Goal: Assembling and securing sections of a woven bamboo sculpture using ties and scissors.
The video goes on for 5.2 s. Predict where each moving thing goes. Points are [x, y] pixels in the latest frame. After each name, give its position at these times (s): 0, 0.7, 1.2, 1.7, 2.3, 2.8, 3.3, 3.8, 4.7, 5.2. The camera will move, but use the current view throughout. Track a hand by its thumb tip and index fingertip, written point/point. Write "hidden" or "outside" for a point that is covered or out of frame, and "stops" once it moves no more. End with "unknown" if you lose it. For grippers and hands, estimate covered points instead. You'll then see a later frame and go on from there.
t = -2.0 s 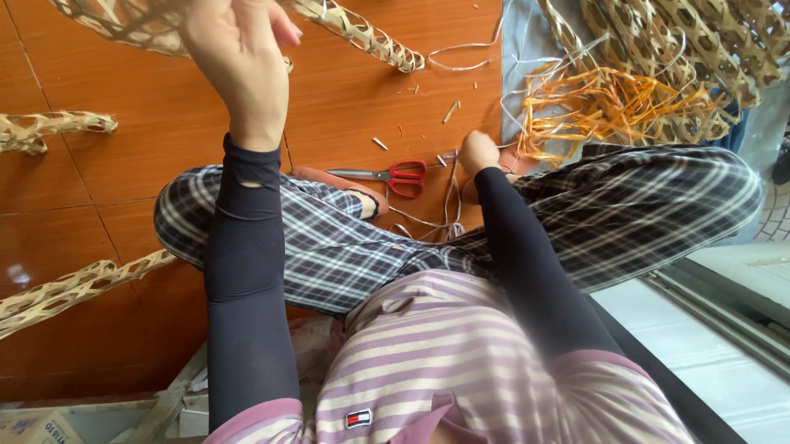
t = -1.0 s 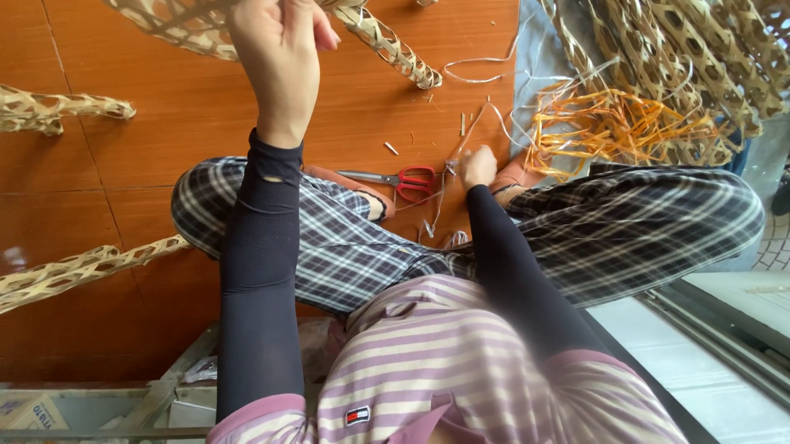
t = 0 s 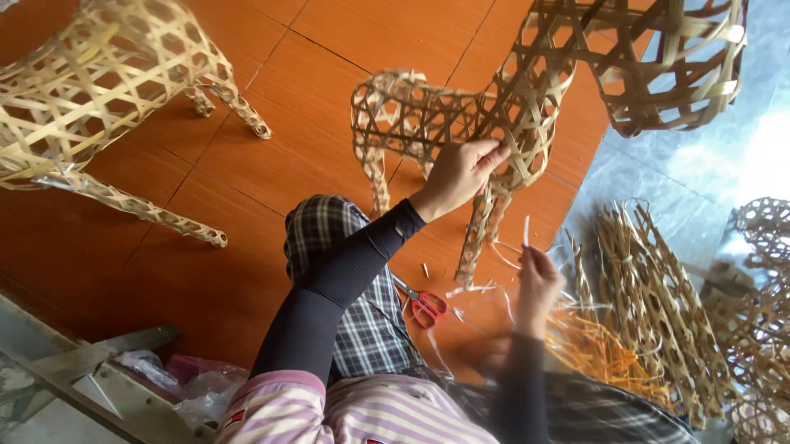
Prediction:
woven bamboo horse figure: [512, 111] [523, 124] [528, 127] [519, 131] [524, 127] [525, 130] [529, 132] [519, 132] [518, 143] [524, 149]
white plastic tie strip: [509, 296] [522, 297] [507, 300] [510, 265] [499, 294] [498, 273] [496, 247] [479, 247] [465, 242] [465, 242]
left hand: [505, 151]/[502, 161] [513, 171]/[519, 168] [505, 174]/[515, 166] [501, 174]/[522, 165] [500, 170]/[497, 165] [516, 191]/[511, 195] [515, 194]/[510, 189] [505, 203]/[499, 199] [504, 190]/[486, 193] [508, 205]/[513, 206]
right hand: [527, 252]/[526, 247] [551, 215]/[551, 222] [537, 197]/[546, 191] [527, 189]/[514, 190] [529, 192]/[519, 166] [528, 191]/[526, 164] [534, 210]/[537, 175] [510, 207]/[515, 205] [545, 196]/[549, 207] [527, 213]/[532, 208]

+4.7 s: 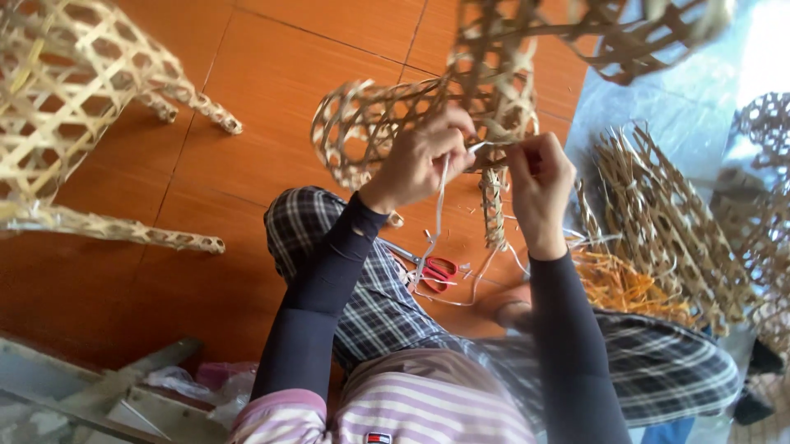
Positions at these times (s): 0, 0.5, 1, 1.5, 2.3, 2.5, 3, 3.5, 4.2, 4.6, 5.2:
woven bamboo horse figure: [475, 92] [481, 99] [482, 92] [493, 91] [486, 91] [499, 91] [499, 95] [508, 102] [517, 80] [509, 82] [499, 84]
white plastic tie strip: [439, 210] [437, 210] [474, 220] [598, 246] [545, 227] [541, 259] [535, 244] [462, 225] [477, 218] [470, 217] [447, 212]
left hand: [469, 148]/[450, 154] [476, 163]/[482, 162] [480, 154]/[478, 148] [485, 154]/[483, 147] [477, 142]/[483, 123] [487, 160]/[486, 139] [488, 153]/[483, 148] [484, 155]/[480, 153] [475, 141]/[469, 137] [473, 142]/[466, 139] [461, 136]/[452, 136]
right hand: [516, 145]/[521, 155] [496, 169]/[500, 162] [483, 172]/[490, 168] [504, 159]/[518, 119] [490, 157]/[488, 148] [494, 150]/[492, 143] [480, 183]/[482, 173] [462, 234]/[485, 225] [416, 288]/[421, 289] [422, 282]/[422, 277] [432, 277]/[431, 269]

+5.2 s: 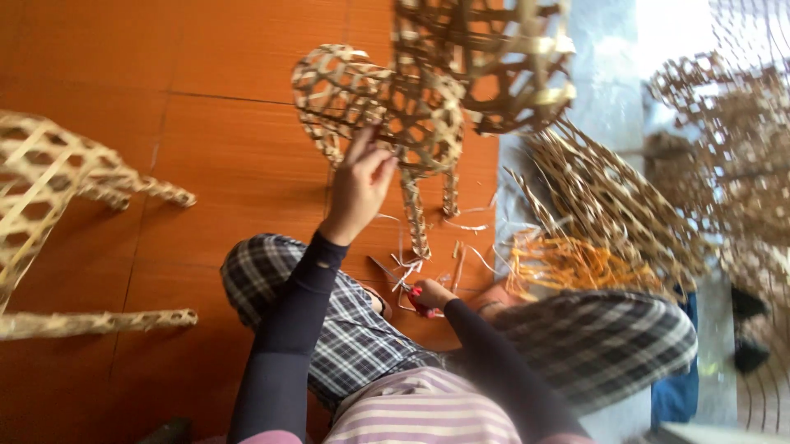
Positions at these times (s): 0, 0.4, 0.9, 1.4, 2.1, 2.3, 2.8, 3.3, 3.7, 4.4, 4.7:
woven bamboo horse figure: [413, 105] [411, 102] [407, 99] [399, 101] [394, 109] [395, 110] [402, 111] [403, 106] [414, 105] stops
red-handled scissors: [407, 291] [392, 316] [393, 306] [386, 306] [382, 297] [385, 296] [404, 288] [493, 286] [441, 223] [396, 190] [379, 185]
white plastic tie strip: [397, 228] [384, 239] [378, 236] [373, 234] [366, 248] [369, 249] [373, 248] [388, 238] [388, 244] [385, 246] [380, 247]
right hand: [413, 295]/[410, 287] [399, 330]/[403, 323] [386, 326]/[393, 322] [377, 311]/[383, 306] [384, 304]/[390, 287] [388, 300]/[394, 280] [404, 293]/[409, 290] [477, 294]/[470, 288] [458, 243]/[442, 235] [407, 203]/[401, 203] [400, 203]/[387, 198]

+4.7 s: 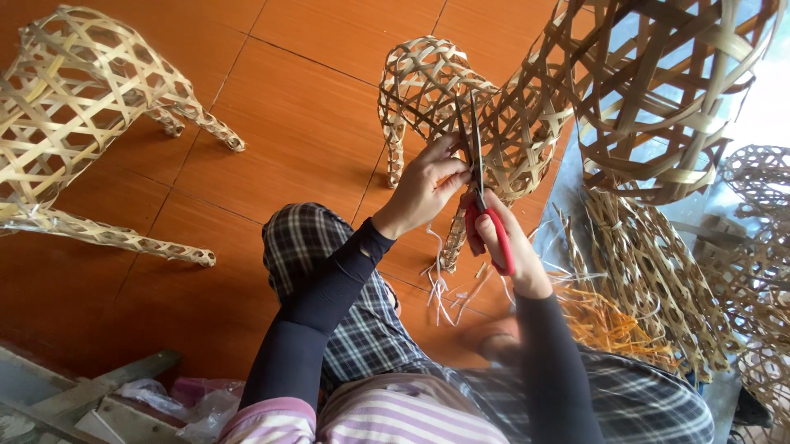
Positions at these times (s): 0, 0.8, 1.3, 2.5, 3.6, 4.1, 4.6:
woven bamboo horse figure: [516, 121] [514, 122] [515, 122] [511, 130] [500, 161] [519, 184] [536, 151]
red-handled scissors: [479, 197] [508, 301] [526, 288] stops
white plastic tie strip: [438, 253] [432, 246] [438, 251] [564, 273] [571, 274] [582, 269] [593, 264]
left hand: [470, 178]/[469, 177] [471, 194]/[465, 192] [473, 203]/[470, 197] [451, 185]/[447, 179] [462, 198]/[472, 185] [457, 214]/[470, 206] [475, 219]/[481, 168]
right hand: [482, 218]/[462, 207] [490, 290]/[487, 282] [448, 222]/[456, 189] [498, 197]/[509, 193] [502, 215]/[499, 203] [513, 243]/[527, 204] [547, 196]/[542, 187]

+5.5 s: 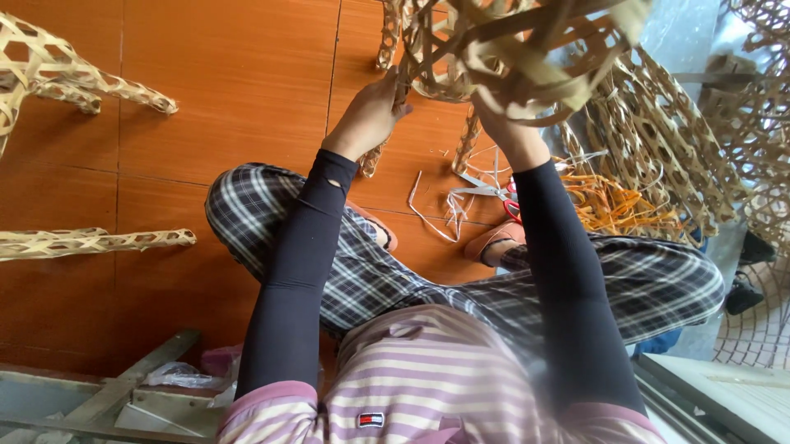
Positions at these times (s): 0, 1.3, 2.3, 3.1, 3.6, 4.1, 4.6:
woven bamboo horse figure: [463, 43] [490, 8] [447, 17] outside outside [467, 15] [449, 44]
white plastic tie strip: [570, 160] [536, 167] [533, 105] [613, 113] [553, 107] [534, 105] [456, 189]
left hand: [415, 103]/[408, 60] [430, 93]/[425, 84] [404, 84]/[401, 49] [408, 56]/outside [446, 79]/[448, 76] [441, 43]/outside [414, 73]/[393, 6]
right hand: [492, 89]/[492, 79] [507, 33]/outside outside/[592, 10] outside unknown

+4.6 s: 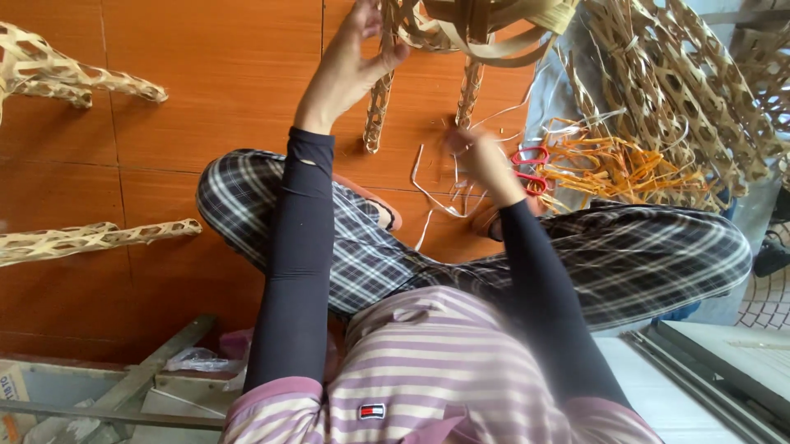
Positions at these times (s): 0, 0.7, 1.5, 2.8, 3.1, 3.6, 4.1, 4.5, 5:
woven bamboo horse figure: [444, 19] [444, 1] outside [403, 0] [402, 5] outside [444, 3] [461, 14] outside
left hand: [408, 53]/outside [380, 55]/[390, 33] [393, 15]/outside outside outside outside [407, 62]/[396, 20] [410, 55]/[401, 15] [409, 63]/[398, 18]
right hand: [452, 146]/[446, 141] [458, 75]/[467, 52] [403, 103]/[412, 72] [384, 122]/[389, 97] [385, 134]/[391, 107] [406, 117]/[412, 84] [468, 66]/[469, 33] [476, 58]/[473, 44] [479, 56]/[490, 24]

